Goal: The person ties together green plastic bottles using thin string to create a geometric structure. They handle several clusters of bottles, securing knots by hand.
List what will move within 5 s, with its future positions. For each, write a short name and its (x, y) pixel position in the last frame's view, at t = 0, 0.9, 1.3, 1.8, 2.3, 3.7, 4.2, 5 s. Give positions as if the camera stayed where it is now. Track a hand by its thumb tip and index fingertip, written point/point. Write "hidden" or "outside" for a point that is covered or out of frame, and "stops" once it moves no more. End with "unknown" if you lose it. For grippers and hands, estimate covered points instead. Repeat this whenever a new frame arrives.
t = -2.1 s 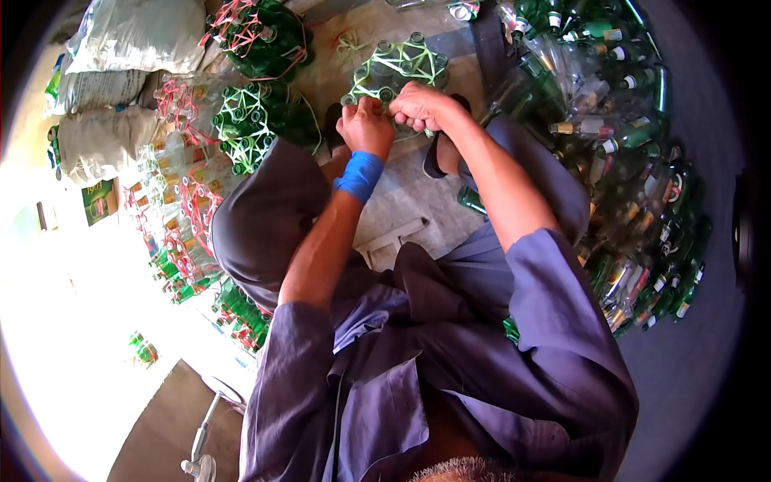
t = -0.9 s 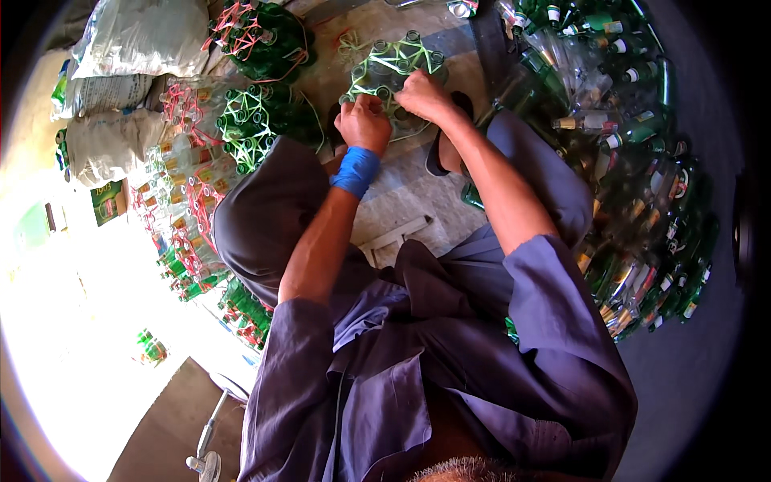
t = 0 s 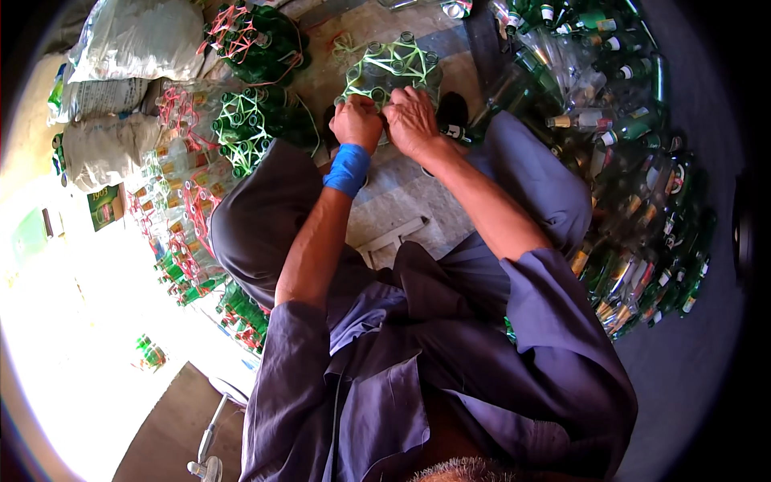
right hand: (389, 112)/(392, 117) (386, 114)/(388, 116) (385, 108)/(388, 109) (383, 103)/(390, 101) (391, 104)/(393, 105) (389, 107)/(398, 106) (396, 103)/(401, 104) (392, 111)/(395, 110)

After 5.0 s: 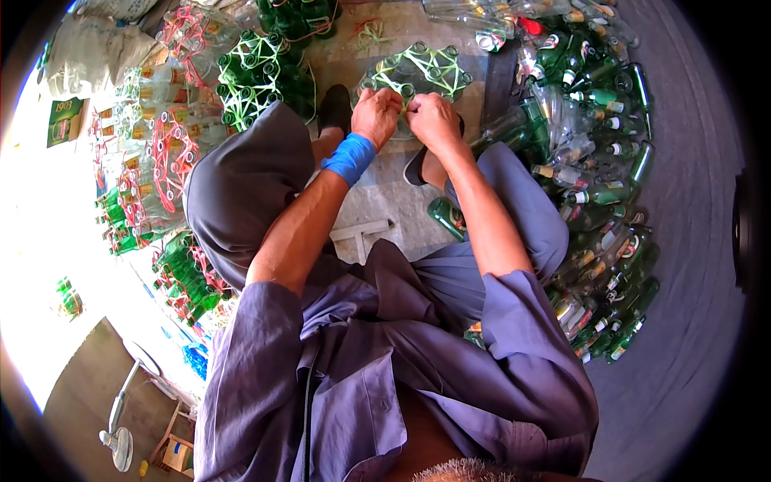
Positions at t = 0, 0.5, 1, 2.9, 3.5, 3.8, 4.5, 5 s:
light green plastic string: (405, 108) (404, 109) (403, 106) (412, 107) (418, 107) (422, 112) (413, 118) (400, 130)
right hand: (408, 111)/(410, 111) (409, 111)/(413, 109) (404, 110)/(412, 113) (424, 105)/(425, 97) (437, 108)/(435, 109) (437, 108)/(438, 111) (422, 121)/(422, 132) (392, 145)/(398, 154)

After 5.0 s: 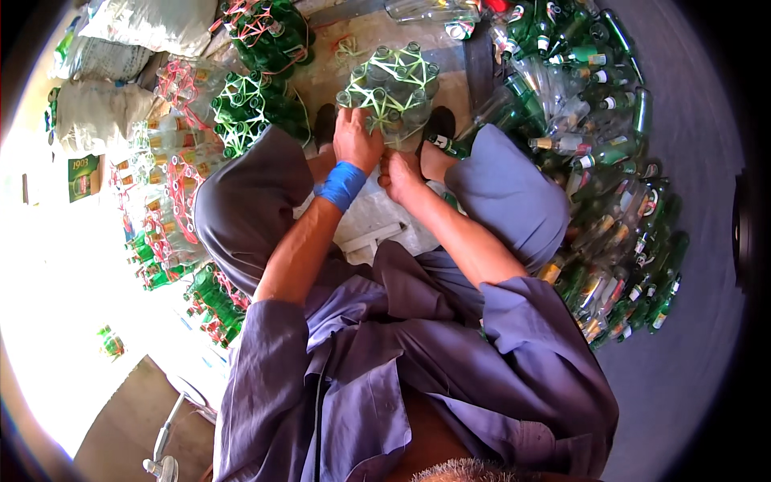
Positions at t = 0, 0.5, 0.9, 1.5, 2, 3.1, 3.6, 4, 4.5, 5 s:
light green plastic string: (383, 133) (371, 137) (374, 141) (379, 129) (377, 132) (375, 124) (379, 112) (385, 104) stops
left hand: (372, 124)/(366, 114) (371, 143)/(370, 143) (373, 153)/(376, 157) (374, 127)/(376, 94) (368, 123)/(380, 90) (372, 124)/(371, 108) (378, 119)/(376, 118) (377, 111)/(375, 113) stops
right hand: (380, 148)/(387, 156) (377, 169)/(376, 183) (386, 129)/(378, 136) (379, 130)/(376, 135) (377, 127)/(375, 136) (378, 129)/(380, 135) (382, 118)/(385, 124) (393, 100)/(396, 104) (397, 99)/(400, 102) (399, 96)/(401, 94)

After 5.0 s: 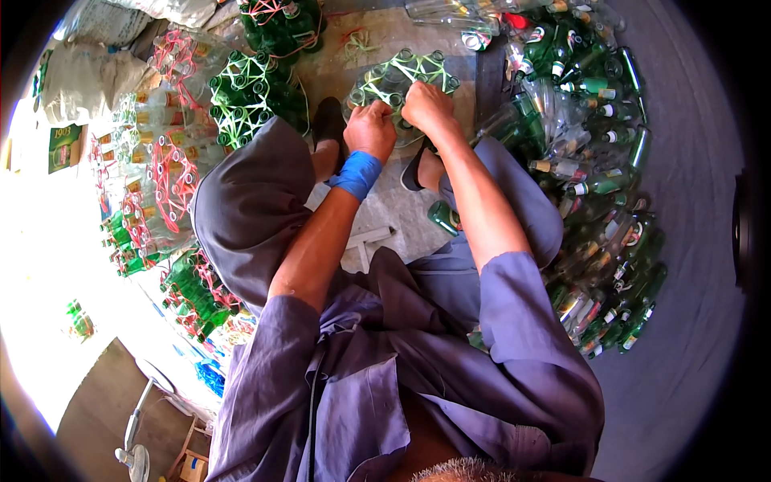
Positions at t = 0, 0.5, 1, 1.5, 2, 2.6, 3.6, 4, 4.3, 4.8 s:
right hand: (414, 102)/(414, 100) (426, 102)/(427, 105) (428, 105)/(428, 106) (427, 107)/(423, 94) (401, 116)/(401, 106) (402, 107)/(406, 116) (407, 105)/(405, 99) (409, 101)/(415, 106) (410, 102)/(415, 105) (416, 102)/(419, 99)

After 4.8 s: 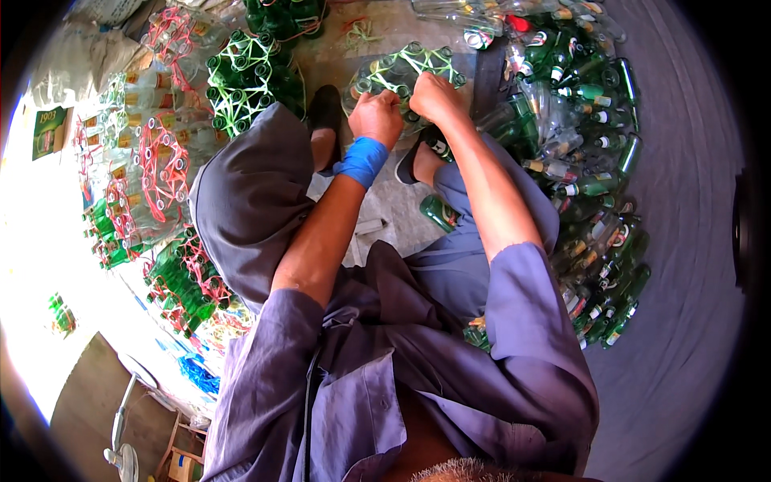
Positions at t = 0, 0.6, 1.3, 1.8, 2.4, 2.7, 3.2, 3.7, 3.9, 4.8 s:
light green plastic string: (405, 99) (406, 103) (402, 103) (396, 103) stops
left hand: (395, 102)/(396, 99) (398, 103)/(398, 101) (390, 104)/(389, 101) (386, 101)/(387, 100) (383, 99)/(382, 96) stops
right hand: (421, 96)/(423, 93) (419, 94)/(428, 84) (416, 99)/(417, 99) (413, 94)/(411, 93) (407, 104)/(407, 102) (402, 110)/(402, 109) (397, 111)/(400, 110) (399, 111)/(398, 113) (400, 110)/(399, 112) (402, 103)/(405, 106)

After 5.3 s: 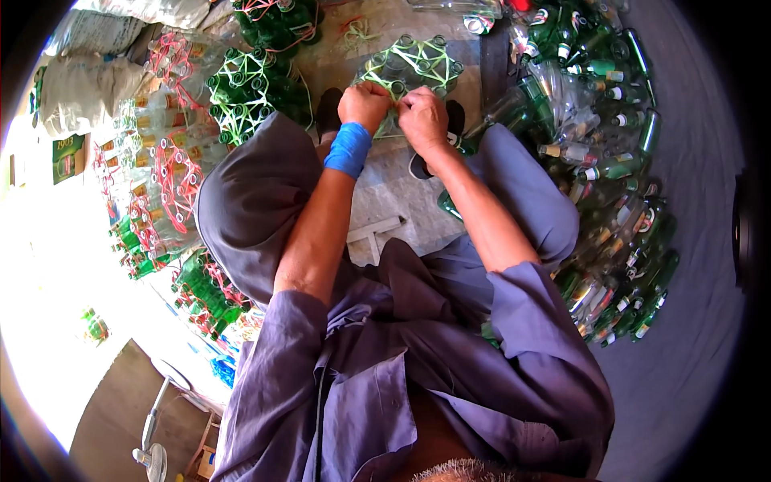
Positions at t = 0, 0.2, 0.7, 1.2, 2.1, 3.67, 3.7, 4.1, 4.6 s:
right hand: (401, 104)/(403, 106) (402, 105)/(404, 105) (400, 103)/(404, 106) (398, 103)/(406, 105) (406, 102)/(407, 102) (405, 108)/(406, 107) (406, 108)/(407, 106) (404, 105)/(407, 106) (424, 100)/(421, 95)

